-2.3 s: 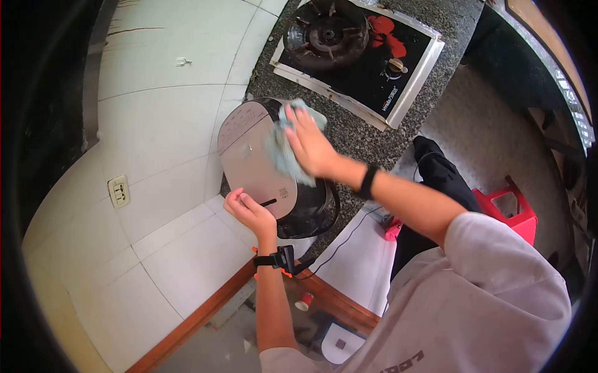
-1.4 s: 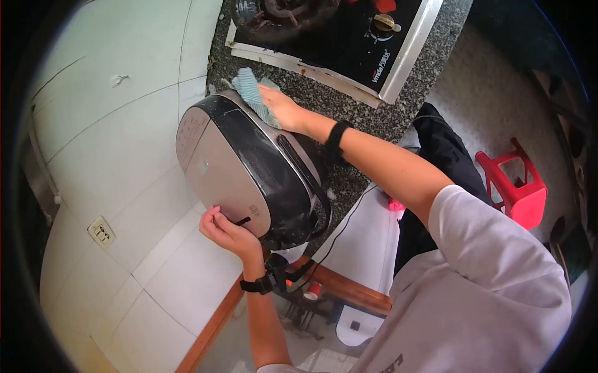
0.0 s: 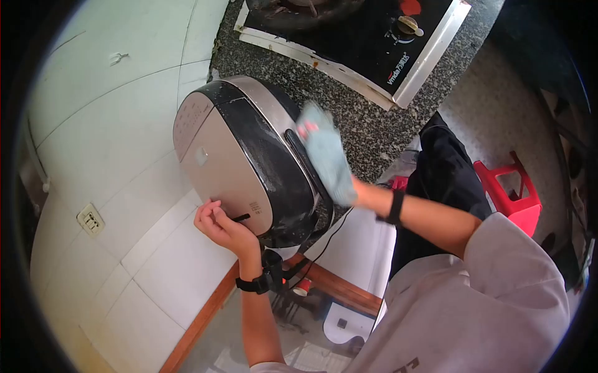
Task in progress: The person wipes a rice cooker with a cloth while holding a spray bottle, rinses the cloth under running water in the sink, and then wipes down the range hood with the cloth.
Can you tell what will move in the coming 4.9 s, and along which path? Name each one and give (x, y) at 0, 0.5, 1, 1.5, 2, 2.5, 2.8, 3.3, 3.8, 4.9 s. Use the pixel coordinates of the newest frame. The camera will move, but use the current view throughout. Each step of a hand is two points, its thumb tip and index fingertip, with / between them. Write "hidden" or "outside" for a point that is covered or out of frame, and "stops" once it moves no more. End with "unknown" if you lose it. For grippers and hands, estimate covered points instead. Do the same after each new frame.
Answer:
black and rose-gold rice cooker: (250, 160) (250, 162) (253, 155) (258, 154) (254, 135) (245, 135) (247, 132) (254, 135) (254, 136) (246, 138)
light blue-green cloth: (326, 154) (300, 136) (330, 208) (328, 126) (292, 95) (269, 151) (281, 149) (333, 53) (348, 128) (353, 89)
left hand: (214, 207)/(219, 201) (216, 206)/(217, 200) (207, 191)/(197, 195) (233, 208)/(240, 207) (209, 161)/(187, 146) (208, 163)/(183, 149) (208, 162)/(183, 148) (208, 163)/(185, 147) (207, 161)/(188, 145) (205, 162)/(192, 145)
right hand: (297, 124)/(295, 122) (285, 145)/(276, 115) (326, 206)/(326, 189) (312, 135)/(313, 118) (294, 104)/(258, 81) (290, 173)/(250, 149) (304, 190)/(267, 171) (381, 31)/(333, 41) (357, 141)/(326, 140) (364, 114)/(334, 90)

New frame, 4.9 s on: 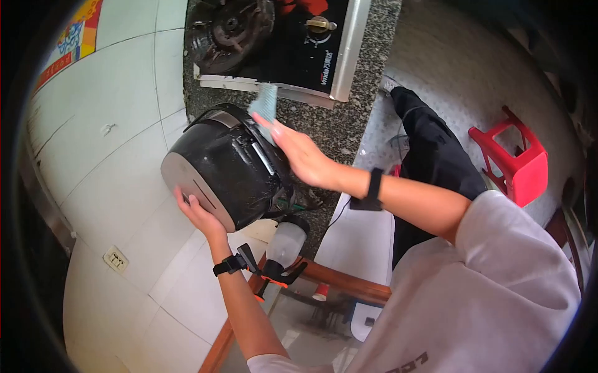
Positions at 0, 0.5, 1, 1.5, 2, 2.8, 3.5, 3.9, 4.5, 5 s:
light blue-green cloth: (265, 108) (256, 115) (279, 140) (300, 174) (211, 149) (215, 239) (227, 234) (233, 236) (269, 231) (207, 293)
left hand: (189, 195)/(179, 184) (189, 195)/(178, 185) (189, 195)/(177, 185) (186, 209)/(180, 206) (212, 237)/(194, 235) (235, 248)/(228, 258) (319, 267)/(311, 266) (333, 265)/(325, 265) (349, 262)/(345, 259) (314, 328)/(305, 298)
right hand: (275, 127)/(255, 114) (272, 150)/(255, 123) (290, 152)/(280, 129) (292, 156)/(272, 164) (199, 161)/(188, 126) (209, 234)/(204, 240) (227, 235)/(227, 232) (234, 233)/(233, 236) (285, 228)/(283, 228) (182, 306)/(177, 285)

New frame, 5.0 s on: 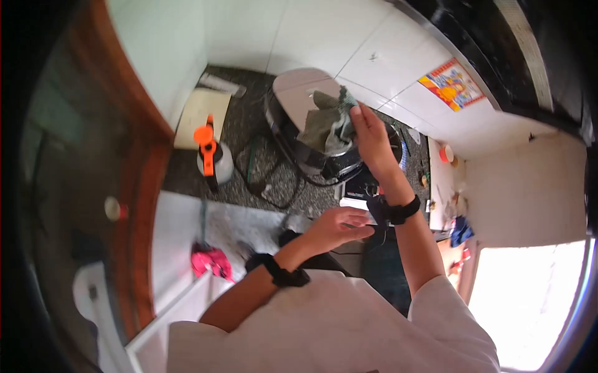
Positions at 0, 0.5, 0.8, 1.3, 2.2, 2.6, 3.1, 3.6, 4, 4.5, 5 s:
black and rose-gold rice cooker: (312, 121) (312, 121) (312, 121) (312, 121) (322, 126) (312, 130) (311, 136) (317, 141) stops
light blue-green cloth: (330, 123) (375, 108) (371, 113) (370, 117) (379, 153) (372, 175) (359, 138) (357, 160) (353, 170) stops
left hand: (366, 229)/(365, 217) (386, 211)/(387, 213) (376, 203)/(372, 193) (351, 127)/(346, 115) (377, 157)/(368, 160) (354, 120)/(344, 118) (351, 166)/(328, 151) (366, 151)/(342, 137) (362, 154)/(343, 144) (364, 150)/(344, 140) (366, 142)/(346, 131)
right hand: (353, 106)/(345, 99) (380, 110)/(381, 95) (370, 120)/(378, 102) (368, 129)/(371, 118) (387, 145)/(374, 150) (379, 170)/(367, 171) (364, 143)/(356, 134) (362, 165)/(355, 155) (359, 173)/(352, 163) (356, 177)/(351, 166) (356, 178)/(350, 168)

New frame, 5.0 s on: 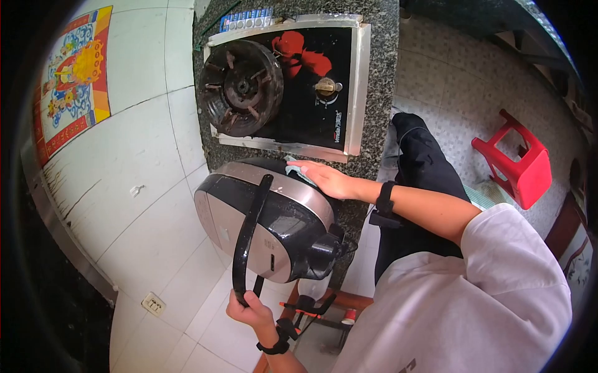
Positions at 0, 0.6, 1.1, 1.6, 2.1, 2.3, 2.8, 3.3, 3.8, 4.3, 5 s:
black and rose-gold rice cooker: (267, 221) (268, 222) (271, 220) (259, 237) (258, 247) (262, 244) (261, 243) (267, 245) (263, 250) (256, 260) (275, 239)
light blue-green cloth: (297, 171) (291, 168) (330, 184) (306, 185) (243, 176) (204, 181) (201, 206) (207, 215) (213, 226) (259, 224) (271, 209)
left hand: (247, 287)/(249, 295) (239, 288)/(248, 296) (219, 281)/(233, 293) (292, 299)/(290, 295) (309, 297)/(298, 301) (310, 290)/(299, 298) (318, 269)/(282, 295) (279, 282)/(242, 287) (259, 283)/(253, 288) (223, 267)/(213, 266) (223, 259)/(214, 253)
right hand: (304, 165)/(290, 162) (304, 171)/(287, 165) (337, 200)/(326, 178) (313, 189)/(301, 175) (222, 172)/(226, 179) (192, 189)/(206, 183) (201, 218)/(209, 194) (232, 192)/(249, 171) (209, 236)/(222, 212) (262, 236)/(249, 211) (273, 218)/(260, 205)

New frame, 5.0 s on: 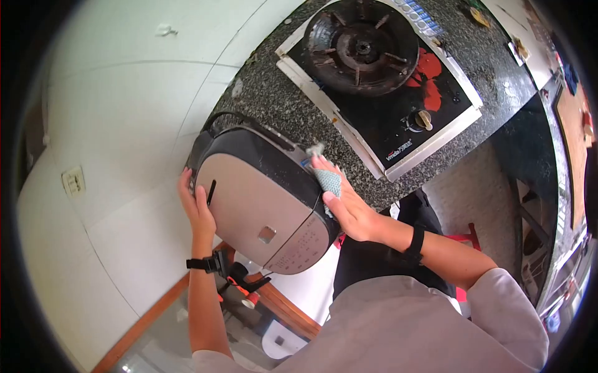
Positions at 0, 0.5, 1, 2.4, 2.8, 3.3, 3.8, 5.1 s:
black and rose-gold rice cooker: (265, 198) (269, 191) (273, 186) (277, 204) (273, 210) (270, 204) (275, 205) (277, 197)
light blue-green cloth: (324, 177) (280, 121) (281, 121) (352, 223) (347, 215) (342, 194) (345, 187) (356, 196)
left hand: (198, 184)/(189, 168) (197, 182)/(192, 166) (203, 181)/(193, 161) (200, 183)/(196, 167) (200, 182)/(197, 166) (193, 178)/(193, 163) (195, 181)/(197, 167) (199, 184)/(205, 167)
right hand: (325, 190)/(309, 163) (282, 124)/(274, 129) (284, 122)/(273, 123) (350, 238)/(336, 211) (345, 229)/(333, 202) (347, 205)/(325, 197) (349, 200)/(332, 182) (355, 210)/(351, 187)

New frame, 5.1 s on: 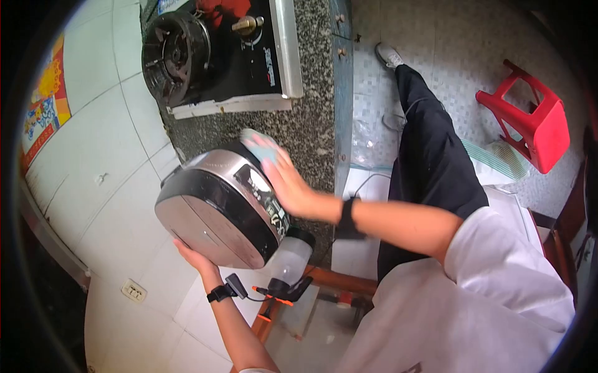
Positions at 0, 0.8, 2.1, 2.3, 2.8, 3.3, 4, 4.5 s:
light blue-green cloth: (261, 149) (227, 208) (172, 252) (213, 274) (217, 271) hidden hidden hidden
white spray bottle with orange pump: (288, 266) (288, 266) (288, 266) (288, 266) (284, 270) (297, 291) (470, 33) hidden
left hand: (174, 239)/(180, 225) (173, 238)/(182, 233) (291, 300)/(291, 295) (298, 302)/(302, 295) (283, 300)/(287, 292) (281, 330)/(287, 318) unknown
right hand: (268, 163)/(254, 146) (229, 238)/(206, 217) (189, 251)/(179, 257) (229, 276)/(224, 275) (154, 273)/(170, 259) unknown

